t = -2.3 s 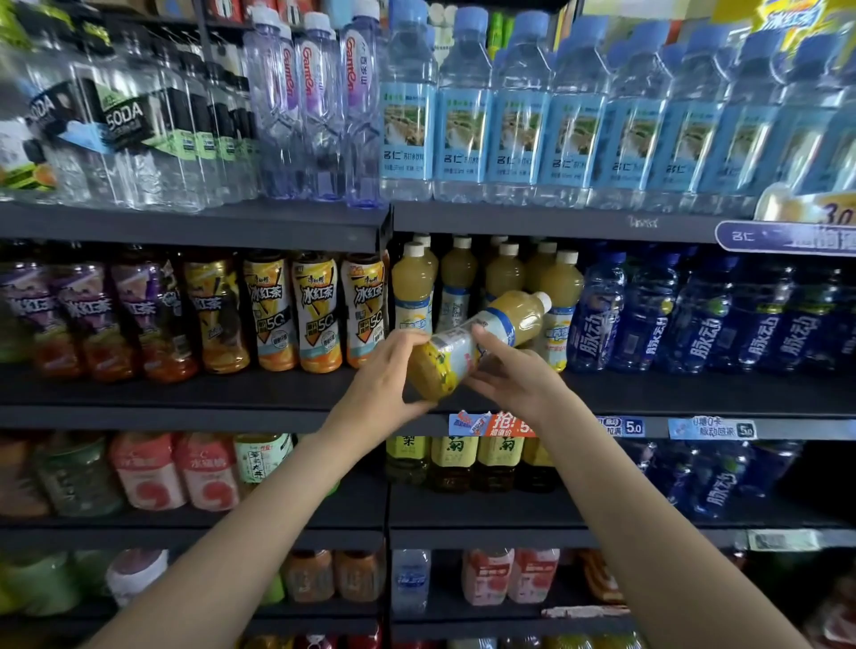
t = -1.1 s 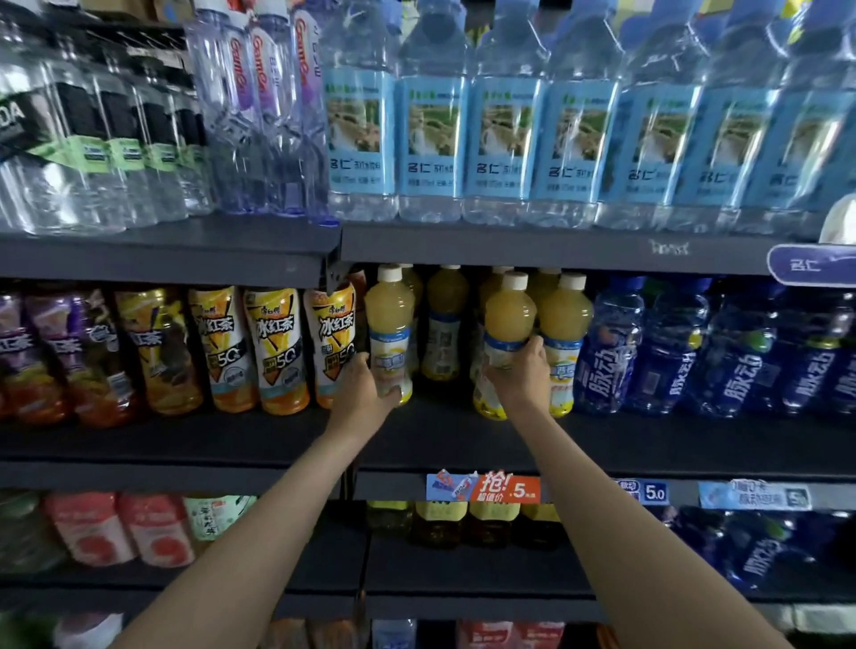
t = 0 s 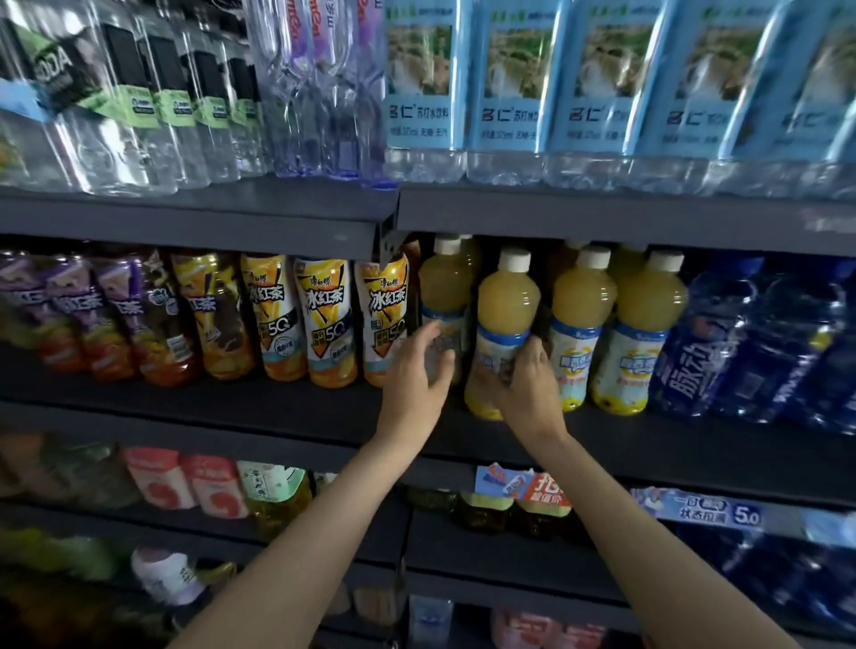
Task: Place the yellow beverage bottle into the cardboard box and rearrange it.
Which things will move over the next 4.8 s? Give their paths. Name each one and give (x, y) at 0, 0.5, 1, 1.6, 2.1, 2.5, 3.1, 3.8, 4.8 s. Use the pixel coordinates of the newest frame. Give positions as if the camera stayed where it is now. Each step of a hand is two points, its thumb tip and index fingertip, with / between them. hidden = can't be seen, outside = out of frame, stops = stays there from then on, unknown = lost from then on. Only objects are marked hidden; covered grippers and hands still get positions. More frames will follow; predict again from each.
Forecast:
yellow juice bottle with white cap: (502, 335) (474, 344) (479, 370) (490, 358) (491, 361) (429, 339) (430, 335) (424, 341) (413, 323)
yellow juice bottle with white cap: hidden hidden hidden hidden hidden (493, 279) (502, 287) (489, 352) (487, 362)
left hand: (449, 348)/(440, 316) (447, 390)/(445, 367) (436, 387)/(459, 393) (448, 404)/(445, 346) (430, 400)/(423, 363) (445, 383)/(424, 338) (441, 390)/(423, 345) (428, 396)/(398, 355) (421, 398)/(416, 366)
right hand: (479, 367)/(514, 343) (464, 348)/(565, 274) (457, 361)/(523, 320) (489, 348)/(514, 335) (472, 382)/(528, 322) (475, 328)/(480, 322) (504, 300)/(522, 296) (466, 368)/(518, 334) (510, 332)/(514, 335)

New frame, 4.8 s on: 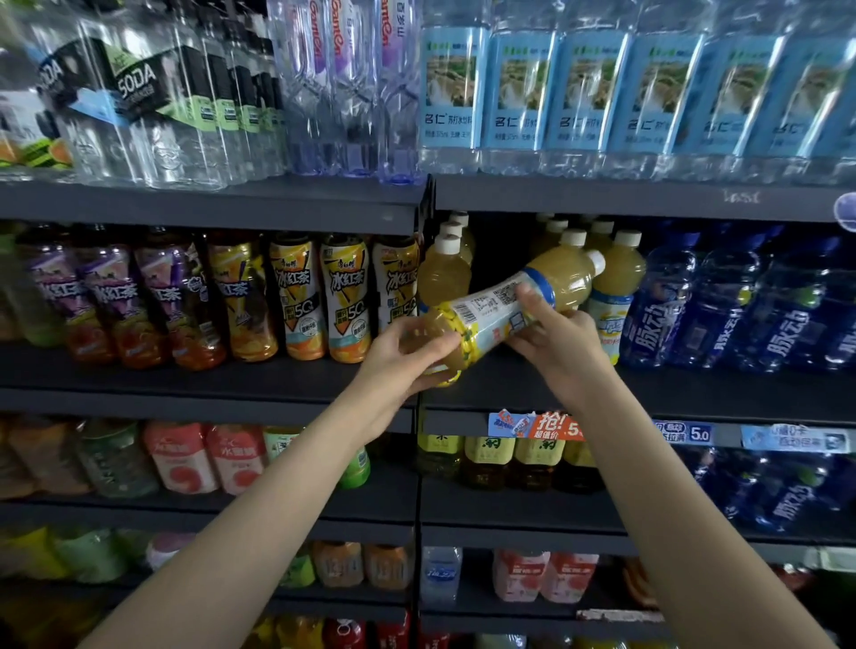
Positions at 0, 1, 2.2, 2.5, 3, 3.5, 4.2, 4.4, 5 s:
yellow juice bottle with white cap: (443, 281) (443, 281) (443, 301) (444, 294) (451, 292) (497, 283) (510, 263) (507, 259) (492, 246)
yellow juice bottle with white cap: (506, 309) (504, 310) (492, 289) (497, 275) (496, 265) hidden hidden hidden hidden
yellow juice bottle with white cap: (452, 234) (452, 234) (452, 234) (452, 234) (452, 234) (448, 284) (451, 288) (451, 296) (472, 309)
left hand: (459, 338)/(444, 322) (478, 382)/(440, 325) (448, 345)/(423, 322) (451, 344)/(426, 320) (458, 349)/(433, 319) (438, 328)/(429, 303) (461, 325)/(434, 312) (461, 334)/(435, 312) (462, 369)/(451, 352)
right hand: (519, 289)/(519, 295) (466, 336)/(509, 295) (496, 335)/(507, 325) (496, 310)/(501, 307) (468, 313)/(468, 314) (489, 335)/(509, 326) (507, 319)/(521, 304) (504, 328)/(514, 313) (468, 316)/(471, 312)

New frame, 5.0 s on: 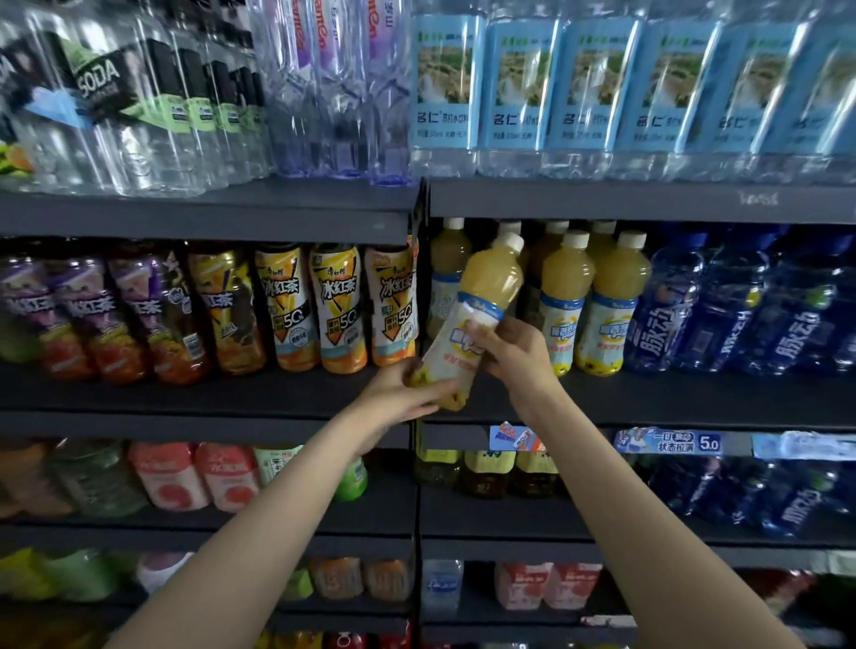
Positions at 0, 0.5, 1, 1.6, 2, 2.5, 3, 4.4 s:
yellow juice bottle with white cap: (471, 321) (505, 336) (498, 347) (507, 323) (484, 338) (491, 329) (490, 326) (507, 300)
left hand: (461, 383)/(449, 364) (480, 361)/(457, 316) (462, 392)/(461, 309) (453, 379)/(429, 313) (475, 412)/(469, 361) (475, 383)/(451, 340) (467, 374)/(451, 340) (448, 311)/(425, 297)
right hand: (467, 327)/(470, 321) (504, 320)/(504, 329) (497, 317)/(489, 331) (495, 308)/(501, 316) (462, 389)/(476, 336) (480, 327)/(506, 295) (466, 341)/(504, 309) (516, 346)/(509, 314)

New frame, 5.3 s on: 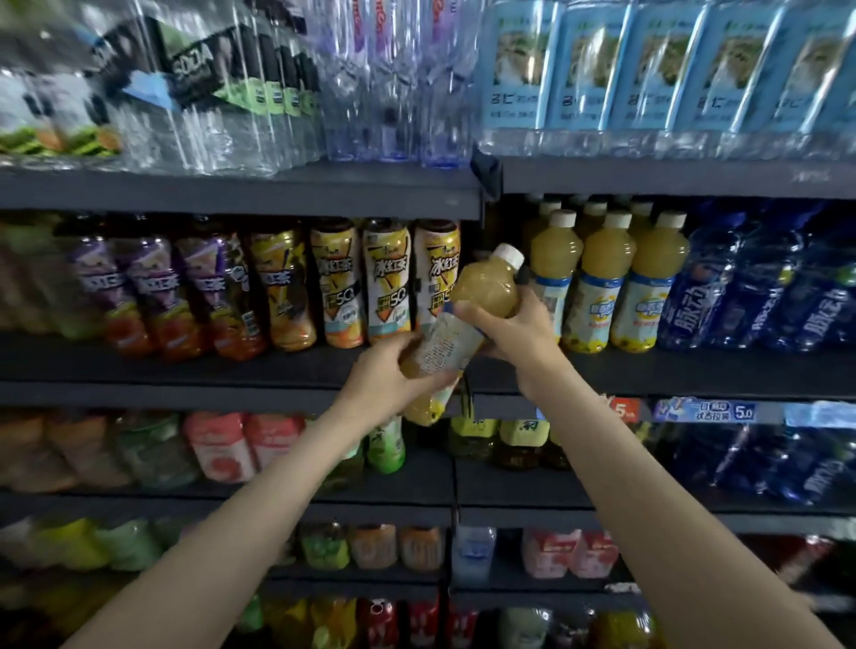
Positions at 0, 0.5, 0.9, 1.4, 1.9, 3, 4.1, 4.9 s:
yellow juice bottle with white cap: (461, 332) (399, 354) (390, 370) (185, 475) outside outside outside hidden
left hand: (458, 366)/(434, 335) (373, 373)/(363, 354) (361, 407)/(356, 365) (252, 478)/(257, 454) outside outside outside outside
right hand: (451, 300)/(491, 289) (457, 307)/(475, 309) (425, 332)/(448, 317) (202, 370)/(256, 368) outside outside outside outside

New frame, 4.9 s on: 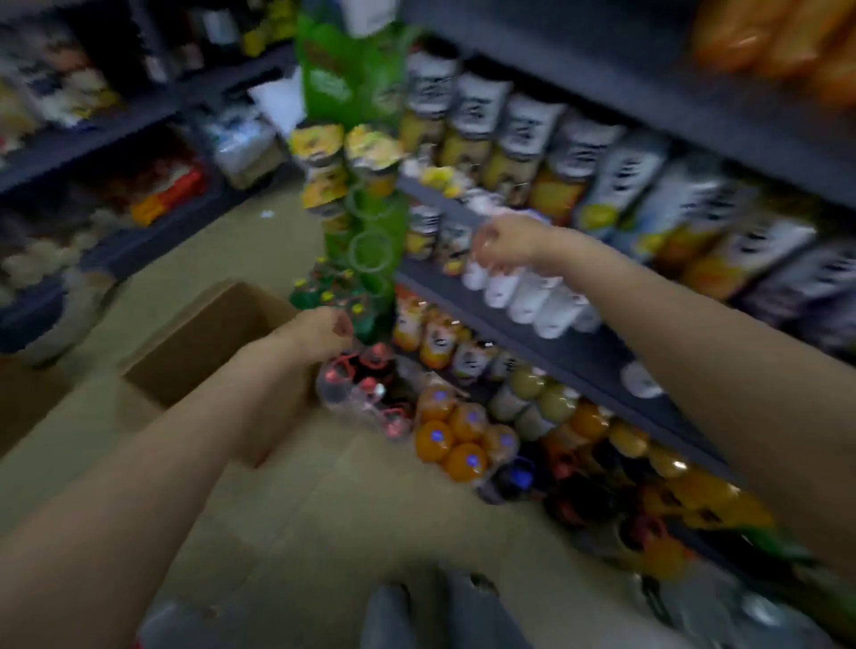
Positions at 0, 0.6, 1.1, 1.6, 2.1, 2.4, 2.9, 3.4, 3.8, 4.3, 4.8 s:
left hand: (351, 341)/(349, 336) outside unknown

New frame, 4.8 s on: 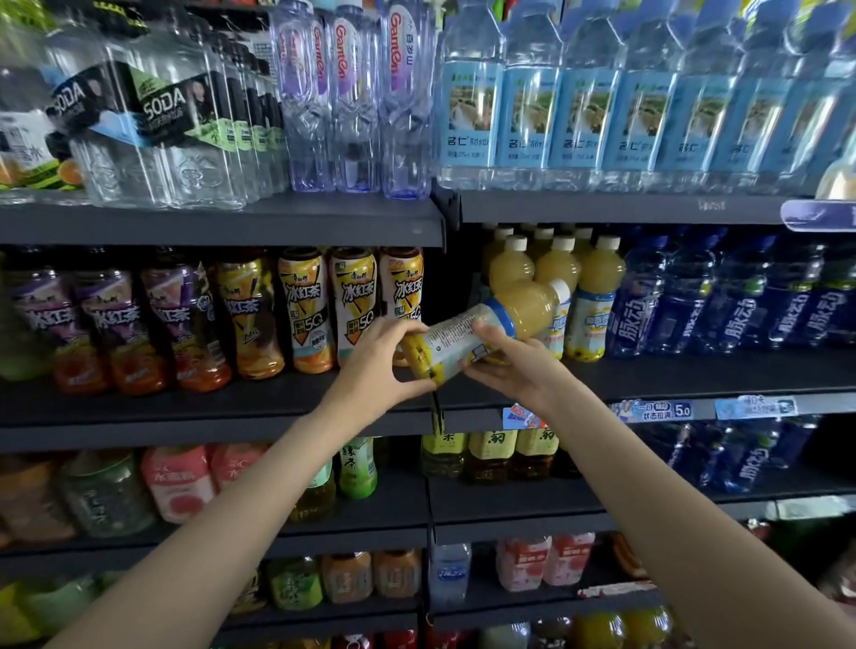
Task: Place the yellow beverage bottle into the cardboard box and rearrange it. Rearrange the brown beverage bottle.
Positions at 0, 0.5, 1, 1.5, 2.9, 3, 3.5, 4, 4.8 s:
yellow juice bottle with white cap: (511, 266) (511, 266) (509, 298) (511, 295) (446, 306) stops
yellow juice bottle with white cap: (484, 332) (470, 315) (473, 296) (476, 292) (351, 308) stops
brown iced tea bottle with yellow-white label: (403, 285) (403, 285) (403, 285) (403, 285) (364, 338) (342, 335) (298, 334) (309, 341) (315, 339)
left hand: (437, 382)/(427, 325) (470, 360)/(456, 343) (475, 325)/(445, 311) (475, 329)/(436, 304) (316, 370)/(332, 368) (292, 372)/(318, 369) (245, 375)/(224, 313) (246, 367)/(239, 350) (240, 400)/(241, 354)
right hand: (473, 324)/(474, 328) (453, 336)/(473, 318) (509, 329)/(528, 314) (496, 328)/(520, 318) (326, 340)/(345, 338) (308, 333)/(330, 331) (285, 310)/(293, 328) (318, 320)/(326, 339) (288, 334)/(319, 327)

